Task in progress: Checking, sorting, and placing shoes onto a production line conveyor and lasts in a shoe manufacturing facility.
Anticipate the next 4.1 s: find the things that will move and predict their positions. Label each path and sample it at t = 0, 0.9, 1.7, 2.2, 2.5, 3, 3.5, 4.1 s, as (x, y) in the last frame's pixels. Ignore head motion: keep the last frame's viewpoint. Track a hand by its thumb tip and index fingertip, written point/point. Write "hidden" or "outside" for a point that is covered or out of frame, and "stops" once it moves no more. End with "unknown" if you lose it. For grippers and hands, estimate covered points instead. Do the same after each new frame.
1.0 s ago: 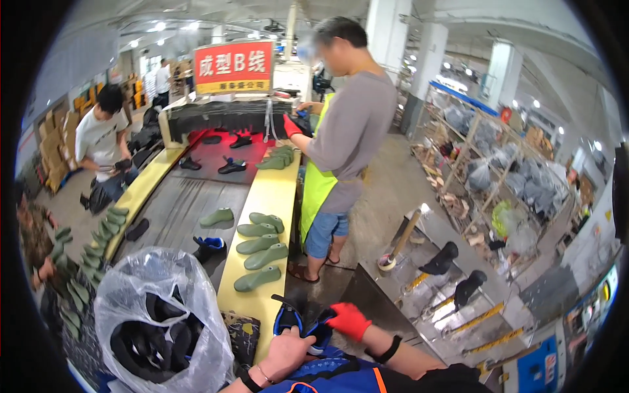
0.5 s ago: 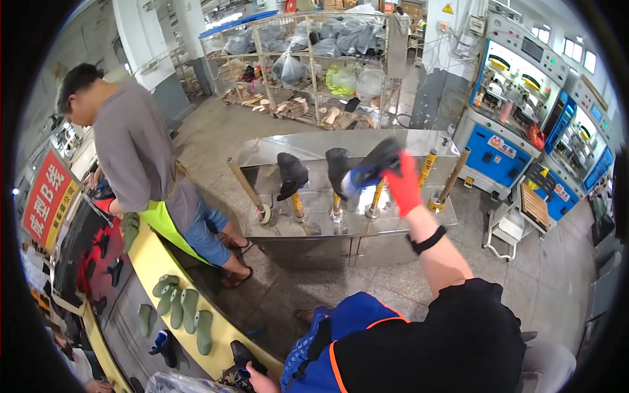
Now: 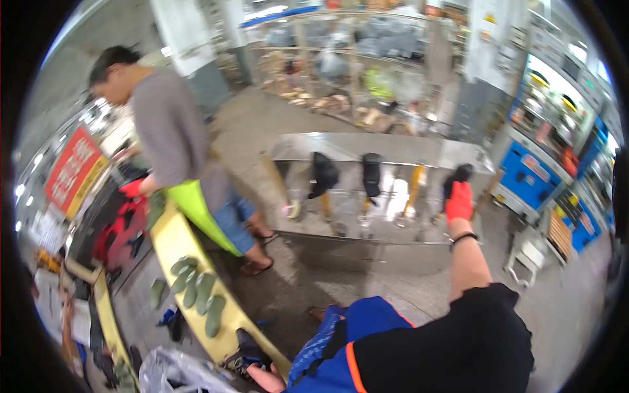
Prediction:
black shoe upper with blue lining: (458, 181) (461, 195) stops
black shoe upper with blue lining: (252, 351) (286, 319) (444, 148) (420, 184) stops
black shoe upper with blue lining and strap: hidden (129, 267) (129, 267) (236, 306) (261, 322) (259, 369) (264, 355) (264, 353)
left hand: (256, 364)/(252, 359) (310, 342)/(296, 327) (291, 334)/(275, 318) (222, 320)/(210, 309) (248, 331)/(247, 332) (241, 366)/(239, 363) (248, 352)/(246, 351) (253, 348)/(253, 348)
right hand: (453, 199)/(457, 183) (301, 324)/(289, 298) (441, 172)/(444, 155) (382, 240)/(382, 221) (280, 327)/(266, 303) (250, 353)/(232, 345) (246, 341)/(240, 336) (251, 343)/(244, 343)

